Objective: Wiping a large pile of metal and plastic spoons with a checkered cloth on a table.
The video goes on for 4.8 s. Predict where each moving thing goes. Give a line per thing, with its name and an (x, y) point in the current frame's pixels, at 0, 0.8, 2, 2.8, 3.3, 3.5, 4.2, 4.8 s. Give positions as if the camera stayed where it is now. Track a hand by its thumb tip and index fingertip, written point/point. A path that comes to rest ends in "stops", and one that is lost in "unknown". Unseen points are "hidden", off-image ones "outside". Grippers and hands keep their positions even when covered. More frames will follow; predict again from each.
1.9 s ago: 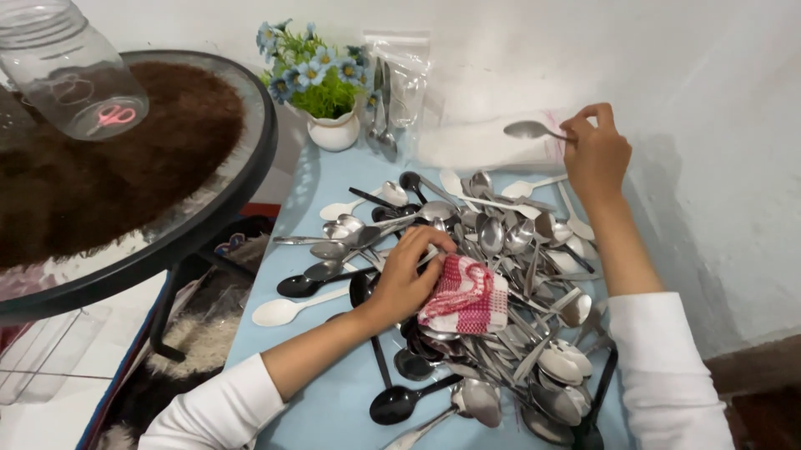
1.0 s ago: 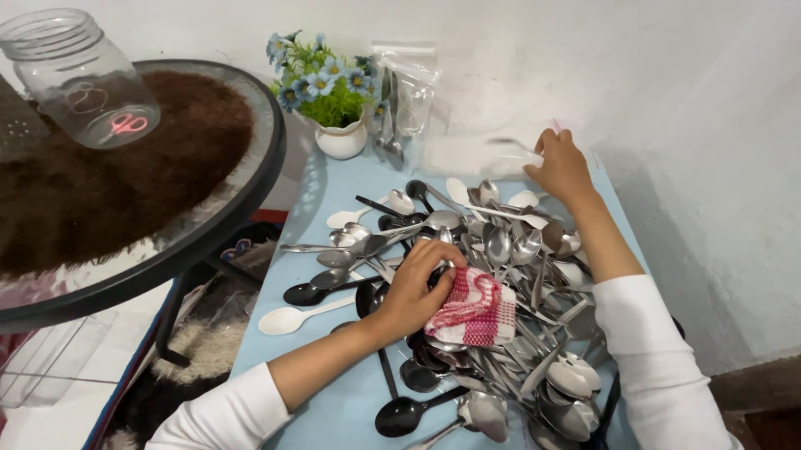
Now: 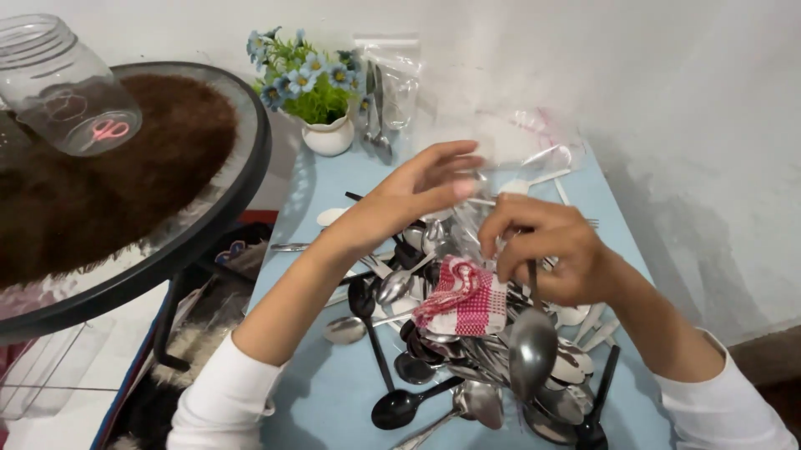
red and white checkered cloth: (464, 299) (464, 299) (464, 299) (464, 299) (464, 299) (427, 292) (451, 241) (445, 246)
metal spoon: (533, 306) (608, 124) (505, 202) (417, 308) (330, 332) (317, 317) (328, 333) (346, 314)
clear plastic sleeve: (476, 215) (430, 221) (451, 228) (403, 291) (315, 332) (308, 314) (321, 313) (336, 272)
left hand: (473, 192)/(478, 145) (455, 169)/(435, 172) (478, 184)/(481, 177) (421, 280)/(423, 224) (320, 299)/(326, 294) (316, 304)/(310, 280) (330, 296)/(317, 257) (455, 278)/(450, 254)
right hand: (504, 278)/(500, 283) (639, 151)/(621, 130) (518, 169)/(544, 111) (440, 216)/(464, 108) (409, 270)/(400, 218) (414, 289)/(401, 245) (474, 226)/(461, 209) (434, 239)/(431, 218)

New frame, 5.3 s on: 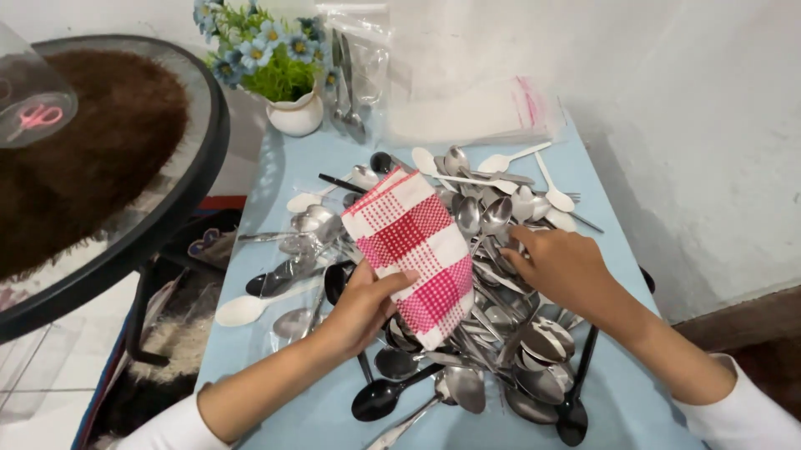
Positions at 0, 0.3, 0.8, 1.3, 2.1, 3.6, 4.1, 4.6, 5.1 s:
red and white checkered cloth: (413, 254) (406, 248) (440, 275) (447, 301) (433, 278) (417, 284) (385, 262) (452, 279) (424, 268)
metal spoon: hidden (553, 267) (523, 208) (490, 274) (453, 304) (459, 302) (455, 270) (470, 267) (500, 239)
left hand: (419, 269)/(415, 243) (414, 259)/(416, 237) (451, 293)/(444, 261) (450, 289)/(441, 268) (424, 293)/(461, 264) (441, 293)/(433, 253) (412, 267)/(399, 231) (420, 299)/(425, 208) (420, 283)/(408, 214)
right hand: (512, 252)/(517, 242) (539, 252)/(533, 214) (541, 255)/(525, 218) (486, 296)/(489, 276) (473, 314)/(451, 285) (464, 321)/(442, 317) (490, 290)/(469, 273) (492, 286)/(483, 271) (519, 266)/(512, 261)

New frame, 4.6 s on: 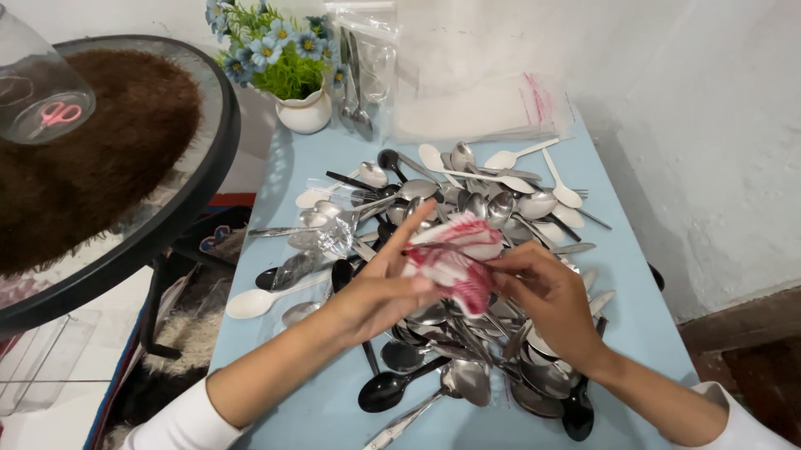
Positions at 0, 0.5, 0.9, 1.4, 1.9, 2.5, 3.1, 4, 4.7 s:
red and white checkered cloth: (453, 260) (433, 257) (446, 246) (406, 219) (419, 240) (461, 261) (436, 239) (433, 261) (443, 253)
metal spoon: (476, 261) (506, 233) (463, 271) (470, 246) (467, 255) (472, 265) (475, 258) (456, 293) (471, 284)
left hand: (425, 290)/(432, 202) (426, 277)/(415, 209) (438, 294)/(442, 212) (410, 255)/(402, 199) (420, 251)/(402, 213) (418, 268)/(411, 270) (403, 257)/(431, 246) (444, 273)/(436, 254) (431, 268)/(436, 250)
right hand: (498, 280)/(489, 266) (525, 260)/(518, 255) (494, 290)/(489, 294) (490, 283)/(491, 287) (488, 289)/(487, 291) (502, 292)/(499, 293) (495, 289)/(489, 287) (476, 316)/(477, 318) (490, 303)/(489, 302)

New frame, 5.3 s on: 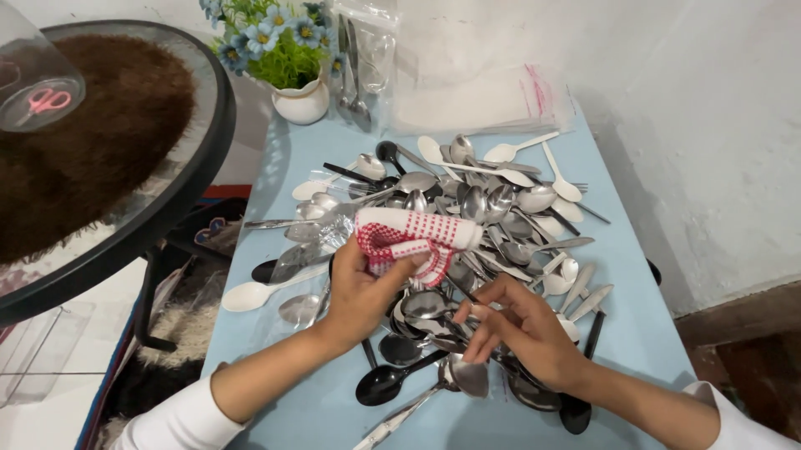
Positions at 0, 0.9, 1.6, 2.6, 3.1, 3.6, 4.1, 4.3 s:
red and white checkered cloth: (416, 241) (414, 241) (428, 250) (424, 249) (428, 249) (436, 259) (423, 248) (448, 272)
left hand: (423, 257)/(416, 235) (422, 253)/(415, 230) (434, 262)/(432, 242) (428, 261)/(429, 244) (433, 260)/(432, 251) (438, 269)/(439, 254) (429, 259)/(422, 246) (451, 277)/(450, 272)
right hand: (477, 310)/(475, 310) (474, 311)/(476, 313) (475, 312)/(479, 314) (476, 311)/(480, 315) (479, 311)/(481, 315) (476, 312)/(478, 318) (476, 309)/(479, 314) (478, 307)/(463, 288)

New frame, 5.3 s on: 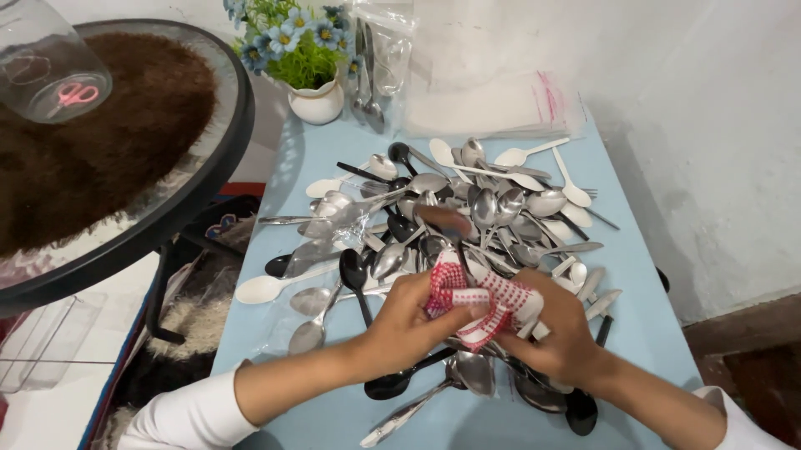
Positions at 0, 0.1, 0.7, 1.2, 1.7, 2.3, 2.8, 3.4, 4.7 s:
red and white checkered cloth: (481, 300) (484, 302) (484, 332) (457, 265) (461, 283) (468, 287) (470, 288) (472, 291) (469, 229)
metal spoon: (461, 252) (476, 259) (593, 309) (545, 265) (481, 310) (489, 314) (491, 313) (496, 315) (485, 245)
left hand: (481, 310)/(485, 294) (480, 317)/(490, 291) (485, 336)/(478, 324) (461, 296)/(461, 262) (454, 263)/(457, 287) (469, 298)/(470, 282) (474, 297)/(475, 286) (481, 305)/(475, 289) (484, 237)/(465, 219)
right hand: (490, 327)/(495, 310) (539, 312)/(544, 301) (576, 320)/(529, 309) (551, 286)/(531, 287) (496, 321)/(475, 316) (494, 323)/(496, 339) (497, 324)/(505, 341) (499, 323)/(506, 340) (500, 268)/(488, 277)

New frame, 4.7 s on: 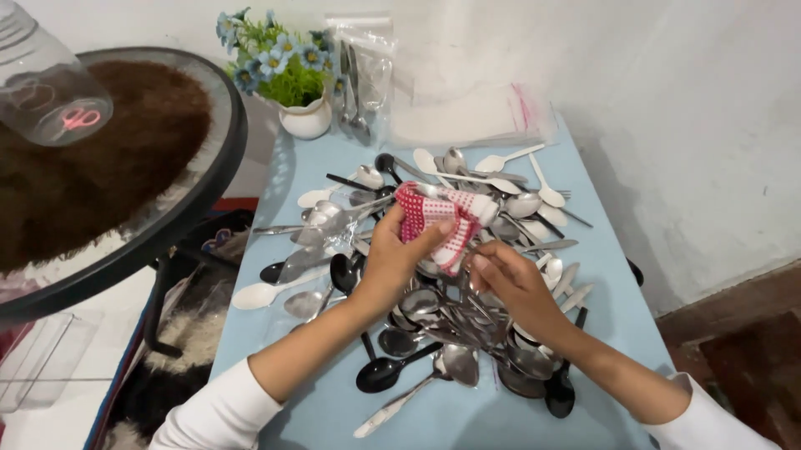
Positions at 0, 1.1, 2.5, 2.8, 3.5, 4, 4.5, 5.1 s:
red and white checkered cloth: (444, 221) (449, 244) (488, 319) (496, 319) (471, 257) (446, 257) (451, 255) (445, 243)
metal spoon: (463, 238) (451, 238) (497, 267) (567, 256) (512, 263) (465, 286) (466, 287) (469, 270)
left hand: (457, 227)/(441, 213) (463, 251)/(451, 236) (489, 325)/(485, 316) (496, 329)/(501, 316) (477, 285)/(467, 262) (450, 262)/(438, 261) (445, 262)/(440, 262) (449, 256)/(436, 245)
right hand: (477, 258)/(466, 267) (475, 279)/(465, 302) (491, 292)/(460, 280) (556, 264)/(518, 280) (521, 273)/(504, 284) (473, 296)/(459, 314) (475, 291)/(461, 308) (480, 287)/(470, 305)

